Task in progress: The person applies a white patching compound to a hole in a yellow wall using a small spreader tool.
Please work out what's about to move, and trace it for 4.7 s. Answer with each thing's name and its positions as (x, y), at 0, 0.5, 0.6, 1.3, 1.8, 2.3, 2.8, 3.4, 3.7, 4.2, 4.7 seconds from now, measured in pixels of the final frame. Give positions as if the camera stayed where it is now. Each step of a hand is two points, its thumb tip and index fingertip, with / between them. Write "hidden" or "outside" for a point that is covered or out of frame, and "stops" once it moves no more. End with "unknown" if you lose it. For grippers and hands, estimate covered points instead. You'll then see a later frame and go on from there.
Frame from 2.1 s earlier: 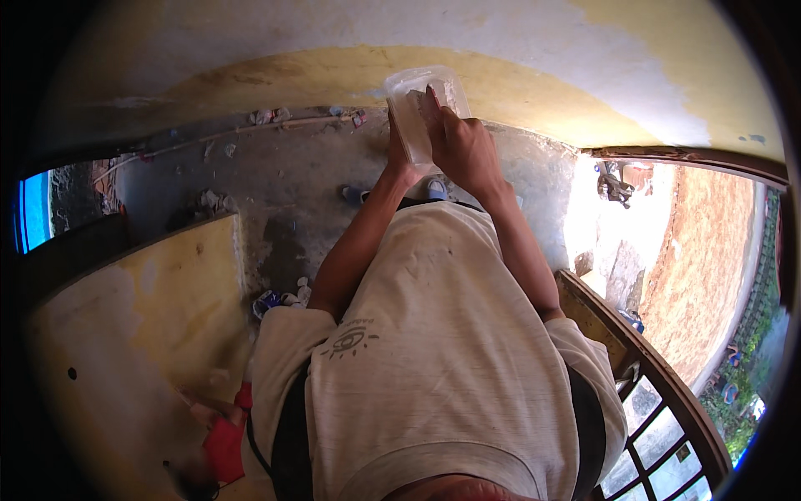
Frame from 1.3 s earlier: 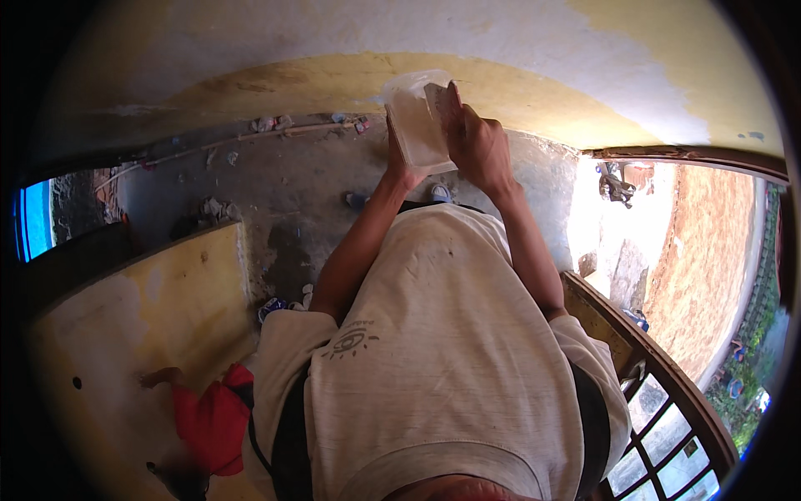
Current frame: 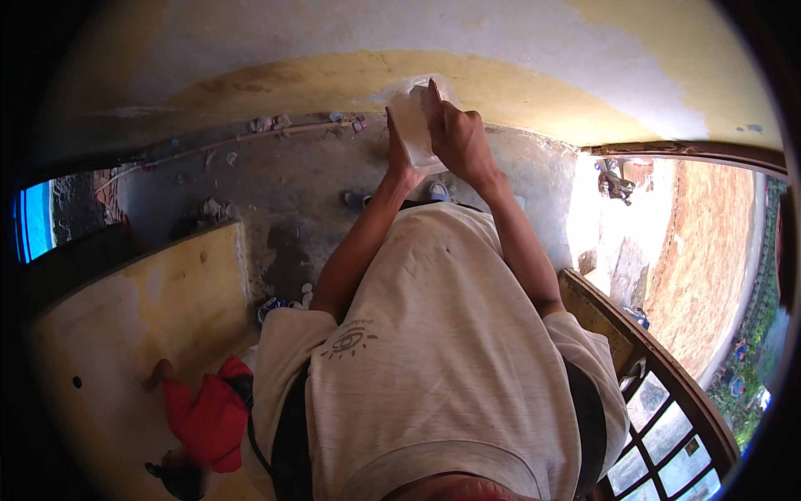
red putty spreader: (432, 109) (436, 110) (442, 104) (437, 105) (431, 113) (439, 119) (426, 124) (433, 118) (437, 119) (443, 116) (423, 114)
right hand: (438, 117)/(438, 111) (439, 120)/(445, 122) (445, 116)/(451, 117) (439, 119)/(447, 122) (440, 120)/(446, 122) (444, 131)/(450, 133) (435, 138)/(442, 138) (438, 130)/(445, 131) (443, 127)/(444, 110) (449, 126)/(451, 121) (429, 126)/(436, 126)

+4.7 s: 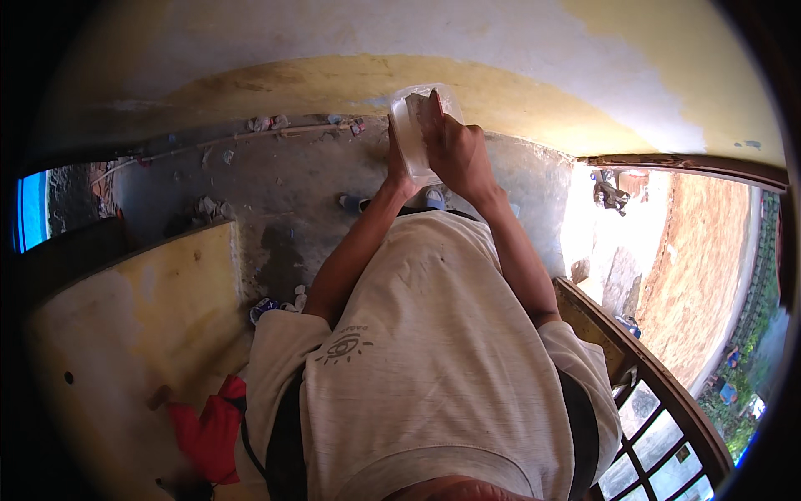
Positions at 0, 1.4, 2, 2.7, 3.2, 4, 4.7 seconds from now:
clear plastic tub of white putty: (423, 133) (426, 122) (418, 132) (422, 147) (424, 153) (420, 154) (415, 150)
red putty spreader: (425, 121) (402, 130) (417, 123) (429, 136) (439, 139) (424, 144) (440, 138)
left hand: (391, 118)/(426, 106) (385, 119)/(417, 105) (388, 118)/(416, 104) (393, 127)/(430, 115) (389, 132)/(430, 124) (385, 133)/(424, 126) (381, 130)/(424, 122)
right hand: (431, 135)/(438, 134) (413, 136)/(422, 135) (421, 138)/(428, 135) (439, 140)/(443, 141) (442, 138)/(447, 145) (433, 149)/(437, 144) (446, 144)/(446, 112)

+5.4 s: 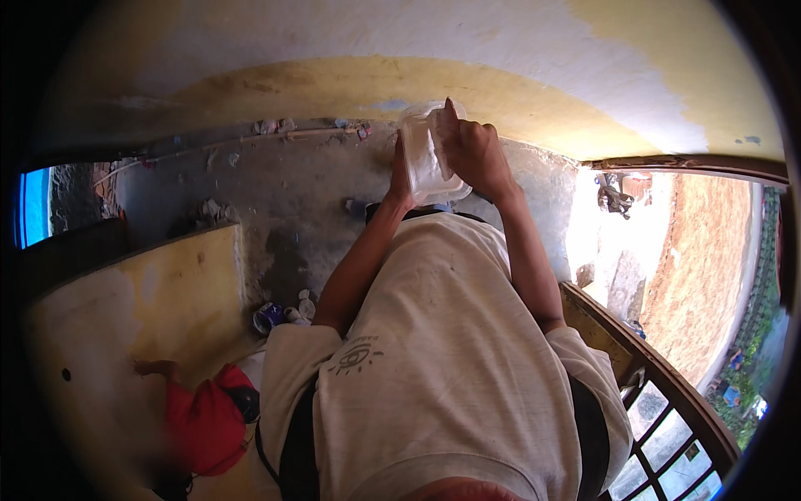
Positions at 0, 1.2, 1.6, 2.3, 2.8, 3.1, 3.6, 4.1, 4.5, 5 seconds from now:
clear plastic tub of white putty: (433, 153) (366, 153) (343, 149) (330, 149) (324, 146) (325, 147) (322, 151) (317, 152) (310, 139) (309, 135)
red putty spreader: (442, 135) (353, 132) (324, 133) (326, 126) (335, 126) (318, 125) (302, 130) (296, 132) (294, 132) (308, 136)
left hand: (398, 131)/(435, 124) (330, 126)/(372, 121) (314, 121)/(352, 119) (304, 121)/(343, 123) (300, 118)/(339, 119) (298, 120)/(337, 119) (296, 122)/(334, 122) (294, 123)/(330, 121) (285, 123)/(322, 115) (289, 123)/(321, 118)
right hand: (449, 138)/(451, 105) (363, 132)/(366, 99) (332, 131)/(338, 105) (325, 126)/(334, 132) (334, 123)/(343, 126) (320, 123)/(327, 125) (310, 127)/(318, 133) (301, 128)/(313, 135) (294, 134)/(305, 138) (307, 146)/(316, 147)

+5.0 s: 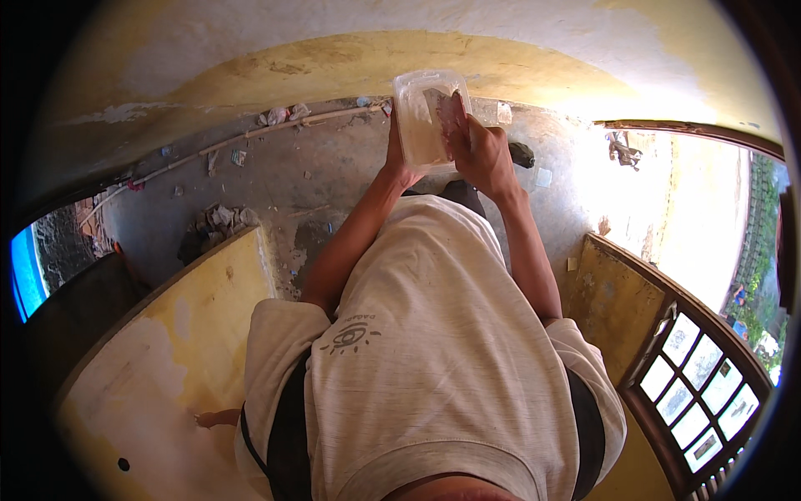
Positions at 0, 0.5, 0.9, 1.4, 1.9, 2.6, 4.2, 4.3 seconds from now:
clear plastic tub of white putty: (431, 118) (429, 121) (415, 119) (409, 118) (422, 123) (425, 125) (517, 114) (520, 113)
red putty spreader: (451, 120) (430, 128) (444, 123) (445, 119) (457, 107) (433, 118) (542, 101) (550, 103)
left hand: (402, 103)/(442, 99) (385, 106)/(430, 102) (387, 104)/(426, 94) (378, 104)/(422, 92) (385, 101)/(427, 92) (391, 105)/(430, 95) (500, 92)/(523, 90) (503, 92)/(525, 89)
right hand: (455, 133)/(460, 133) (433, 140)/(438, 137) (446, 132)/(450, 131) (446, 130)/(450, 127) (460, 115)/(465, 120) (438, 120)/(445, 127) (553, 114)/(549, 111) (559, 115)/(554, 109)

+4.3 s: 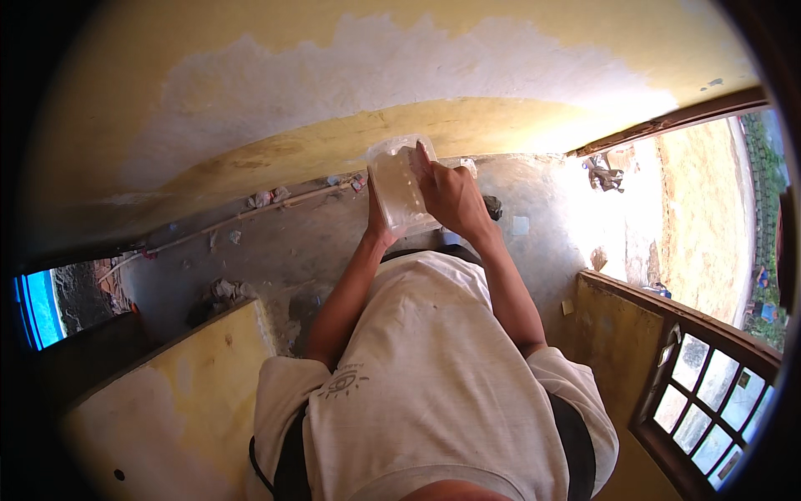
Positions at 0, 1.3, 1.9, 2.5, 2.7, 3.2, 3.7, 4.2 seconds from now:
clear plastic tub of white putty: (403, 183) (464, 183) (459, 173) (465, 171) (463, 174) (461, 167) (453, 170) (453, 173)
red putty spreader: (418, 167) (485, 173) (469, 164) (475, 160) (485, 161) (469, 155) (464, 159) (474, 161)
left hand: (378, 169)/(408, 157) (439, 167)/(465, 154) (430, 163)/(455, 148) (433, 159)/(464, 146) (433, 158)/(464, 147) (426, 157)/(460, 143) (420, 162)/(451, 145) (426, 159)/(452, 143)
right hand: (428, 176)/(427, 170) (487, 181)/(491, 186) (479, 175)/(484, 179) (483, 170)/(478, 139) (489, 167)/(489, 161) (476, 166)/(480, 173) (472, 172)/(477, 177) (480, 169)/(486, 175)

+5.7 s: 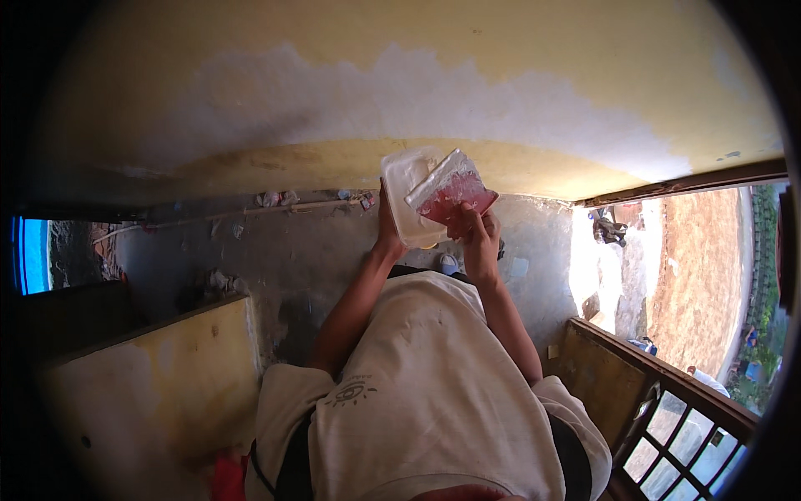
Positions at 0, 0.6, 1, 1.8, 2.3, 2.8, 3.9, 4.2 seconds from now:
clear plastic tub of white putty: (417, 197) (359, 188) (324, 182) (347, 188) (349, 187) (380, 183) (472, 195) (480, 202)
red putty spreader: (451, 193) (387, 186) (352, 188) (351, 173) (357, 170) (394, 168) (490, 179) (501, 189)
left hand: (395, 179)/(427, 170) (331, 169)/(371, 158) (298, 169)/(335, 154) (320, 167)/(357, 158) (320, 168)/(357, 158) (350, 161)/(390, 150) (440, 177)/(477, 167) (451, 187)/(481, 177)
right hand: (468, 203)/(460, 209) (408, 196)/(395, 199) (357, 211)/(357, 198) (354, 168)/(362, 178) (363, 170)/(369, 173) (401, 168)/(406, 172) (501, 177)/(498, 179) (508, 189)/(507, 186)

